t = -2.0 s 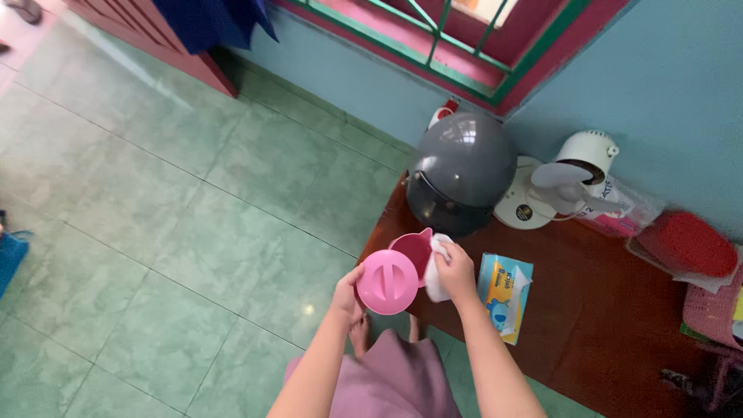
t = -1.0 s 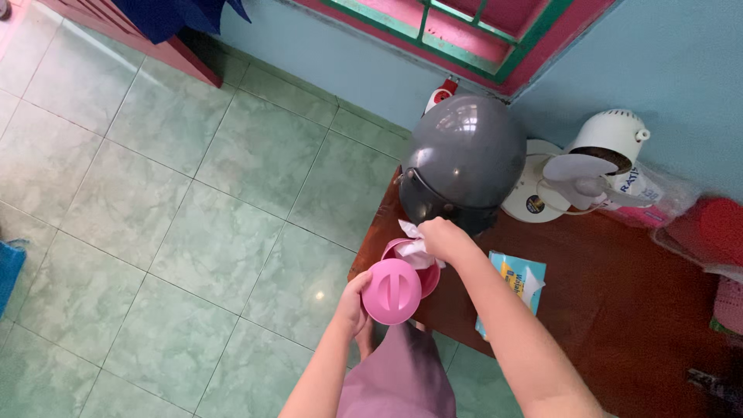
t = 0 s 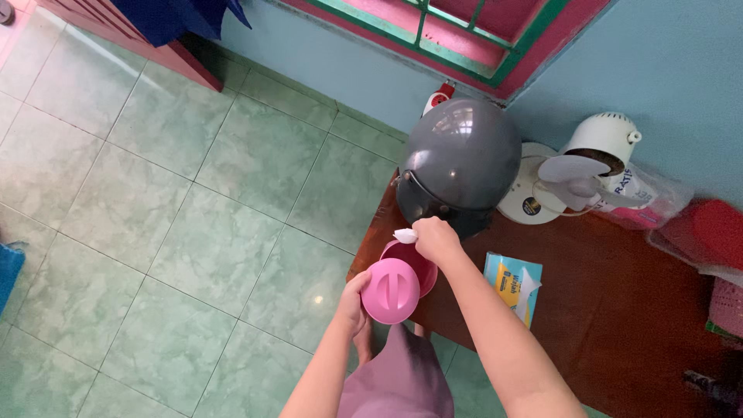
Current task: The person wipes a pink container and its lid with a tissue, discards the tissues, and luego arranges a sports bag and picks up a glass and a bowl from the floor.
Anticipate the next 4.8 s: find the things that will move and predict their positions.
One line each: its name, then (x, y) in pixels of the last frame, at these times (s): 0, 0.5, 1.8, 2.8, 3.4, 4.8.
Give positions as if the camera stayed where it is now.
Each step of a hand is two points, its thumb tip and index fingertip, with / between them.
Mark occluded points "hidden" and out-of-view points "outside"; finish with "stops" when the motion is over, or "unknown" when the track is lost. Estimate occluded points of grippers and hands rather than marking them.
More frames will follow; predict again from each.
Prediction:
round pink lid: (390, 291) (385, 288) outside outside outside outside
crumpled white tissue: (405, 236) (459, 237) outside outside outside outside
left hand: (367, 273)/(380, 268) (357, 272)/(372, 266) outside outside outside outside
right hand: (423, 238)/(419, 236) (458, 242)/(464, 239) outside outside outside outside

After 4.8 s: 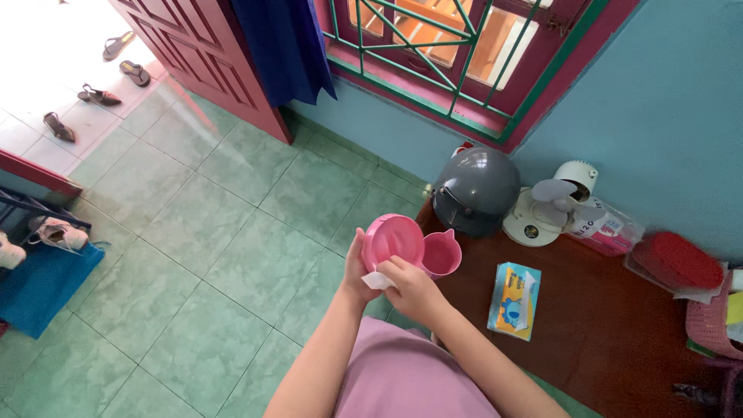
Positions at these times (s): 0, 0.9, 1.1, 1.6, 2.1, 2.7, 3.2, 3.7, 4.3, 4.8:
round pink lid: (392, 243) (380, 251) (378, 247) (385, 249) (382, 236) (384, 244) (378, 239) (383, 237) stops
crumpled white tissue: (377, 280) (383, 226) (387, 241) (390, 228) (383, 256) (393, 216) (383, 246) (385, 239) (387, 219) (396, 256)
left hand: (355, 230)/(396, 229) (361, 229)/(392, 227) (363, 230)/(386, 228) (367, 231)/(392, 230) (360, 224)/(385, 219) (352, 227)/(388, 218) (346, 226)/(381, 216) (354, 221)/(389, 214) (364, 219)/(400, 218) (359, 222)/(388, 219)
right hand: (386, 287)/(379, 272) (393, 241)/(383, 230) (391, 259)/(387, 247) (405, 237)/(397, 229) (393, 262)/(388, 263) (407, 224)/(402, 213) (390, 261)/(380, 252) (396, 253)/(388, 245) (390, 241)/(383, 234) (405, 258)/(401, 255)

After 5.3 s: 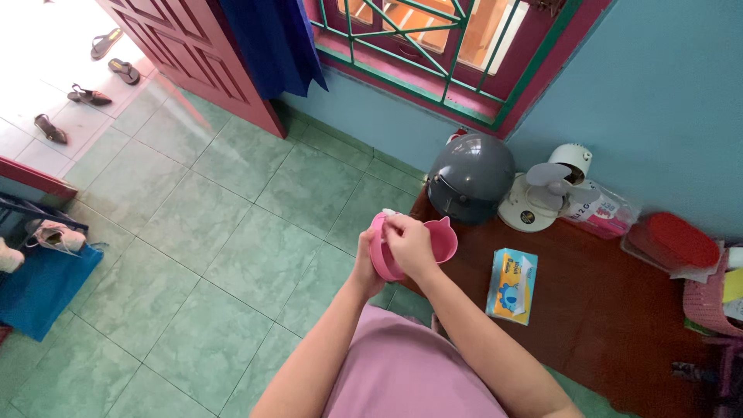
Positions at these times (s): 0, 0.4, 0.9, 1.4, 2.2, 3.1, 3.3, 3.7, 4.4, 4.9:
round pink lid: (382, 247) (384, 234) (395, 234) (405, 251) (412, 290) (339, 286) (327, 283) (351, 281) (360, 284) (378, 263)
crumpled white tissue: (388, 215) (386, 252) (406, 223) (450, 262) (422, 288) stops
white tissue sheet: hidden hidden hidden hidden (462, 277) (391, 260) (382, 265) (396, 278) (391, 263) (396, 260)
left hand: (369, 230)/(399, 230) (364, 219)/(389, 218) (382, 214)/(407, 221) (404, 239)/(407, 228) (418, 286)/(409, 271) (343, 281)/(326, 267) (333, 278)/(312, 266) (359, 287)/(340, 264) (371, 294)/(351, 268) (391, 277)/(379, 248)
right hand: (389, 225)/(384, 220) (392, 263)/(387, 261) (405, 231)/(406, 229) (457, 266)/(449, 261) (445, 292)/(452, 286) (383, 266)/(380, 268) (398, 256)/(390, 255) (418, 279)/(407, 279) (413, 265)/(406, 266) (409, 271)/(406, 271)

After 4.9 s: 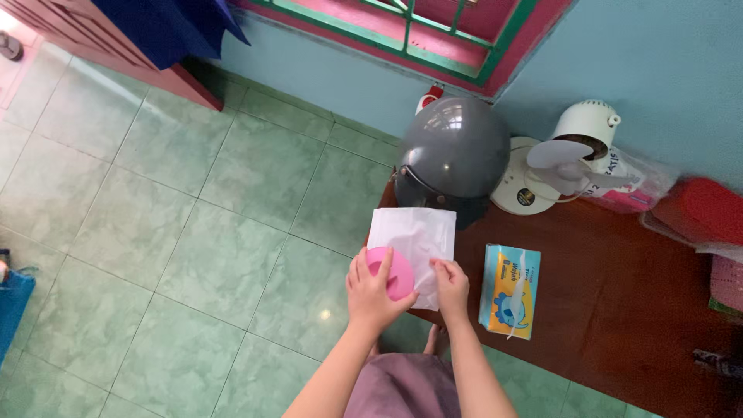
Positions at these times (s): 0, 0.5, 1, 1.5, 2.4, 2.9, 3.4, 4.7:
round pink lid: (390, 273) (407, 242) (406, 243) (407, 244) (404, 247) (402, 259) (397, 258) (402, 301)
white tissue sheet: (416, 246) (406, 232) (403, 231) (406, 229) (405, 232) (408, 235) (393, 290) (399, 303)
left hand: (414, 295)/(390, 248) (423, 271)/(401, 226) (420, 271)/(397, 227) (421, 273)/(398, 229) (417, 266)/(399, 228) (400, 253)/(404, 232) (396, 248)/(398, 237) (394, 323)/(373, 268)
right hand: (439, 263)/(433, 261) (436, 264)/(431, 263) (432, 264)/(428, 260) (432, 262)/(433, 259) (415, 255)/(422, 237) (407, 249)/(407, 232) (407, 247)/(410, 234) (395, 322)/(444, 287)

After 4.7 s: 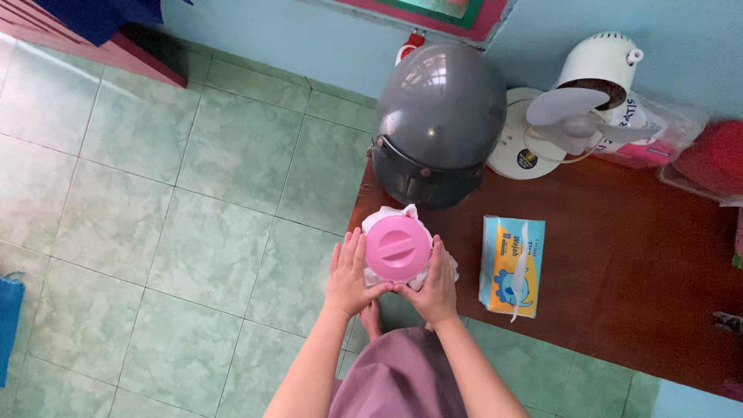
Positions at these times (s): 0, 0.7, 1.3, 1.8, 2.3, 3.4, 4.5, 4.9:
crumpled white tissue: (453, 269) (453, 269) (424, 268) (421, 288) (418, 313) (423, 369) outside outside
blue and yellow tissue pack: (512, 266) (512, 266) (512, 266) (493, 269) (465, 300) (419, 265) (419, 265) hidden
left hand: (392, 289)/(360, 235) (437, 314)/(432, 282) (432, 288)/(426, 278) (449, 283)/(450, 281) (434, 310)/(423, 297) (416, 368)/(419, 342) outside outside
right hand: (393, 288)/(440, 243) (458, 289)/(488, 272) (489, 292)/(502, 289) (482, 280)/(489, 280) (456, 316)/(469, 298) (465, 394)/(475, 362) outside outside

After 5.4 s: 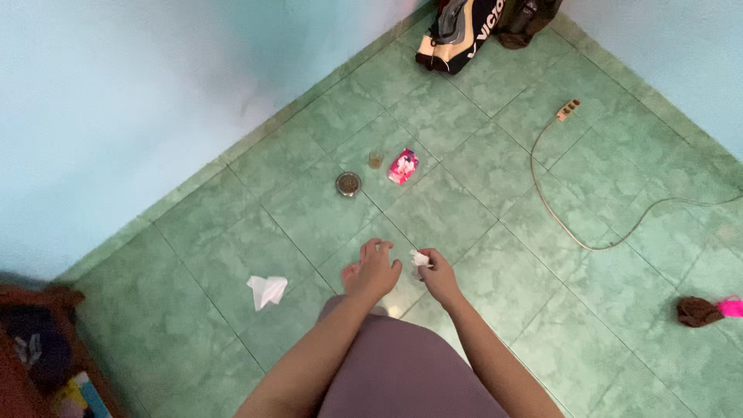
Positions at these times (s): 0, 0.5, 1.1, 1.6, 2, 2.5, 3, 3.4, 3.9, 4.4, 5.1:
crumpled white tissue: (419, 259) (409, 206) (427, 166) (438, 188) (417, 190) (397, 175) stops
left hand: (393, 269)/(387, 250) (383, 219)/(381, 203) (398, 181)/(388, 164) (418, 214)/(400, 199) (411, 215)/(399, 199) (415, 208)/(406, 188) (450, 163)/(436, 139) (459, 157)/(444, 132) (508, 133)/(495, 107) (558, 121)/(548, 96) (577, 37)/(566, 12)
right hand: (422, 268)/(418, 255) (414, 223)/(417, 218) (429, 183)/(431, 180) (439, 204)/(440, 204) (419, 208)/(427, 206) (427, 206)/(434, 195) (459, 160)/(472, 137) (472, 149)/(487, 121) (511, 131)/(525, 108) (565, 120)/(577, 101) (592, 38)/(603, 19)

